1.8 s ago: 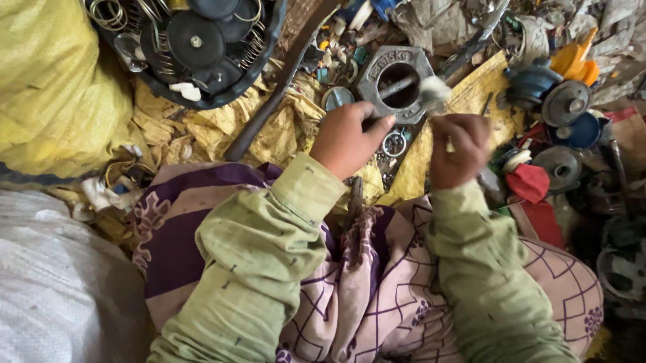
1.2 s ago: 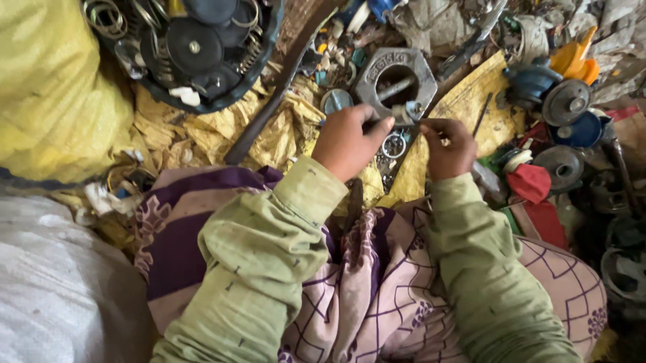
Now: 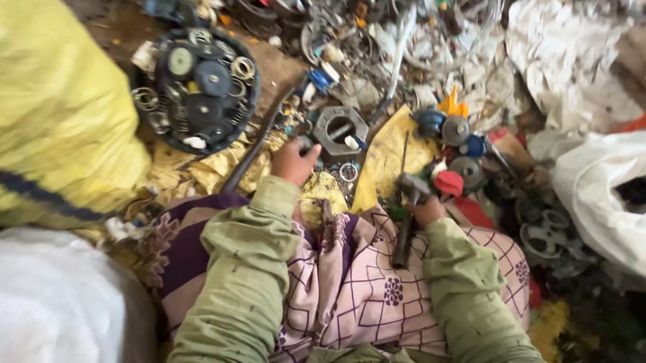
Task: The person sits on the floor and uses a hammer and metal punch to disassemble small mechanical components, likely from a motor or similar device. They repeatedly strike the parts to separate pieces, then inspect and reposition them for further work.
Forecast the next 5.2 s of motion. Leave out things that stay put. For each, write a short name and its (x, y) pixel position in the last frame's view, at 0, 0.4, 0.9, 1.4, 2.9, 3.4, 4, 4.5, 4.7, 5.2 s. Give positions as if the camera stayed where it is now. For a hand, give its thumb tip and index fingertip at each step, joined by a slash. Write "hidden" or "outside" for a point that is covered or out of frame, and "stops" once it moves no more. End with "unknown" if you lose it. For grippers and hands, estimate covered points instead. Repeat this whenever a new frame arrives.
hammer with metal handle: (408, 214) (419, 203) (419, 131) (417, 150) (388, 164) (420, 173) (388, 192) (390, 187) stops
small white and blue valve part: (353, 142) (353, 142) (353, 142) (353, 142) (353, 142) (353, 142) (353, 142) (360, 144) (363, 145) (371, 176)
short dark metal pin: (306, 149) (301, 166) (302, 157) (303, 165) (307, 160) (301, 174) (320, 179) (324, 173) (326, 170) (330, 165)
left hand: (319, 146)/(316, 152) (314, 160)/(313, 168) (316, 152)/(315, 161) (316, 158)/(310, 164) (321, 156)/(317, 166) (316, 171)/(311, 178) (330, 183)/(333, 178) (354, 170)/(359, 161) (337, 153)/(339, 142) (333, 169)/(334, 161)
right hand: (400, 199)/(412, 195) (407, 186)/(405, 188) (399, 161)/(417, 138) (402, 172)/(421, 146) (389, 175)/(393, 164) (412, 183)/(411, 176) (378, 190)/(373, 181) (377, 183)/(371, 176) (377, 184)/(371, 176) (384, 183)/(378, 175)

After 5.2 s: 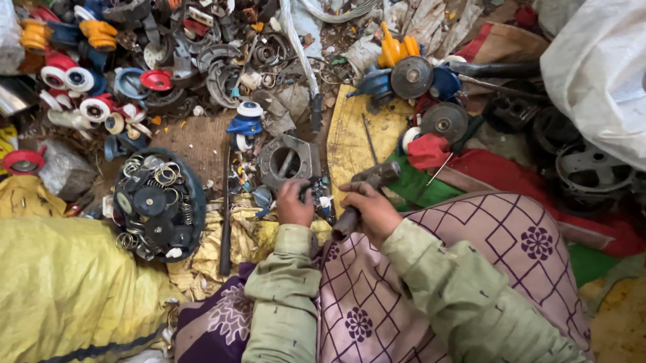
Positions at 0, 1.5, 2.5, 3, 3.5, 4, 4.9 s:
hammer with metal handle: (361, 197) (370, 186) (369, 187) (370, 226) (360, 229) stops
small white and blue valve part: (324, 205) (324, 205) (308, 207) (290, 221) stops
silver metal ring: hidden hidden (296, 208) (272, 227) (287, 222) stops
short dark metal pin: (304, 191) (282, 199) hidden hidden hidden hidden hidden
left hand: (310, 192)/(306, 184) (295, 194)/(293, 201) (302, 209)/(299, 205) (285, 225)/(288, 220) (302, 224)/(305, 218) stops
right hand: (346, 198)/(343, 187) (364, 176)/(358, 171) (361, 182)/(356, 177) (342, 226)/(345, 224) (332, 215)/(327, 212) (327, 219)/(325, 209) (339, 217)/(315, 181)

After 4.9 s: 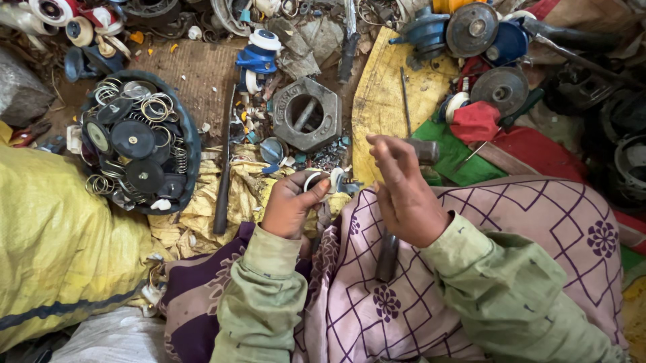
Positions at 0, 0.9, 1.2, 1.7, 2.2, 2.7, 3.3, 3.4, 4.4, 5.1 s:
small white and blue valve part: (341, 182) (330, 171) (330, 169) (338, 177) (340, 178) (336, 176) (342, 177) (342, 177) (330, 175) (304, 133)
silver metal ring: (314, 183) (305, 174) (305, 173) (312, 178) (314, 177) (312, 176) (317, 175) (317, 176) (306, 174) (290, 150)
left hand: (325, 184)/(328, 179) (317, 174)/(317, 169) (319, 172)/(316, 168) (325, 177)/(324, 173) (328, 176)/(327, 174) (325, 175)/(324, 172) (330, 176)/(332, 172) (331, 176)/(331, 171) (316, 168)/(319, 168) (302, 143)/(297, 141)
right hand: (382, 185)/(376, 139) (371, 216)/(352, 175) (382, 197)/(371, 137) (381, 194)/(358, 171) (378, 196)/(374, 151) (394, 184)/(385, 157) (378, 200)/(356, 174) (373, 197)/(355, 173) (384, 184)/(378, 145) (378, 178)/(391, 144)

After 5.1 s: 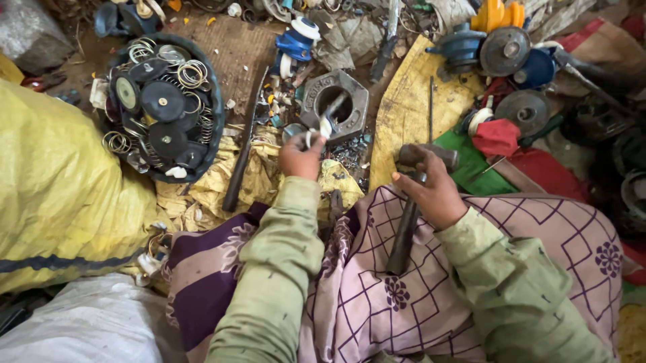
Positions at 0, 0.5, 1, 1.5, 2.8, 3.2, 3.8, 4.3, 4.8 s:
small white and blue valve part: (326, 125) (325, 121) (337, 114) (349, 123) (347, 120) (349, 120) (360, 116) (349, 131) (362, 148)
silver metal ring: (310, 139) (311, 131) (330, 127) (345, 134) (340, 122) (340, 123) (346, 121) (338, 131) hidden
left hand: (323, 135)/(319, 131) (323, 127)/(317, 125) (331, 125)/(330, 117) (350, 137)/(346, 130) (344, 132)/(345, 117) (348, 131)/(343, 119) (350, 126)/(348, 118) (342, 132)/(338, 121) (351, 125)/(338, 128)
right hand: (396, 178)/(412, 147) (411, 171)/(423, 146) (414, 167)/(425, 145) (412, 168)/(420, 146) (413, 177)/(412, 178) stops

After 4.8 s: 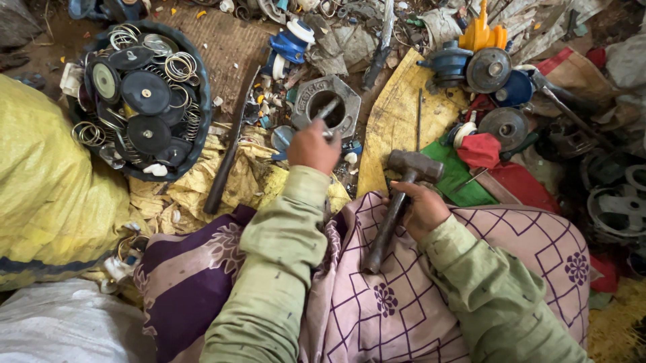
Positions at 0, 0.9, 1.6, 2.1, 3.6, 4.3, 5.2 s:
hammer with metal handle: (399, 199) (399, 196) (398, 140) (365, 145) (387, 131) (412, 172) (409, 170)
small white and blue valve part: (350, 155) (333, 131) (323, 125) (323, 125) (323, 125) (327, 118) (346, 120)
left hand: (340, 131)/(327, 134) (327, 130)/(319, 131) (285, 95)/(287, 90) (278, 96)/(292, 103) (278, 94)/(301, 112) (322, 125)/(329, 106) (323, 129)/(330, 121)
right hand: (398, 183)/(395, 184) (400, 184)/(396, 185) (387, 179)/(410, 134) (366, 171)/(378, 138) (386, 149)/(394, 132) (406, 171)/(408, 161) (396, 168)/(399, 167)

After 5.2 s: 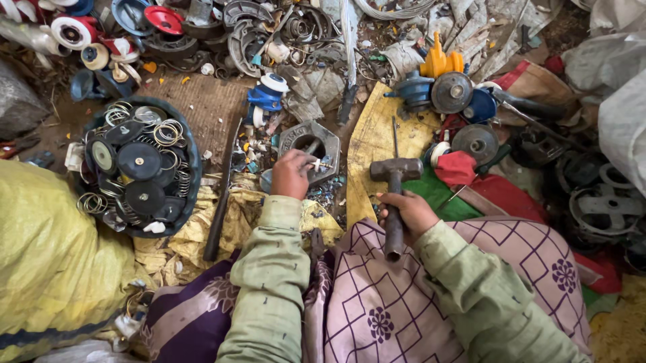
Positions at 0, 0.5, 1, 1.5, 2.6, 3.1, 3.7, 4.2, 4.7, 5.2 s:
hammer with metal handle: (395, 197) (385, 216) stops
small white and blue valve part: (321, 164) (333, 175) (362, 184) (359, 182) (362, 188) (373, 175) (363, 177) (304, 160) hidden hidden
left hand: (309, 167)/(315, 159) (328, 176)/(330, 168) (349, 185)/(357, 176) (351, 182)/(357, 171) (376, 176)/(369, 180) (366, 166)/(376, 162) (350, 161)/(359, 167) (297, 146)/(303, 152) (308, 197)/(297, 196) (338, 178)/(329, 173)
right hand: (382, 196)/(386, 194) (375, 210)/(392, 188) (361, 198)/(367, 173) (380, 182)/(371, 174) (384, 184)/(378, 187) (392, 175)/(387, 172) (383, 183)/(380, 180) (392, 180)/(384, 178) (383, 188)/(378, 186) (390, 179)/(378, 182)

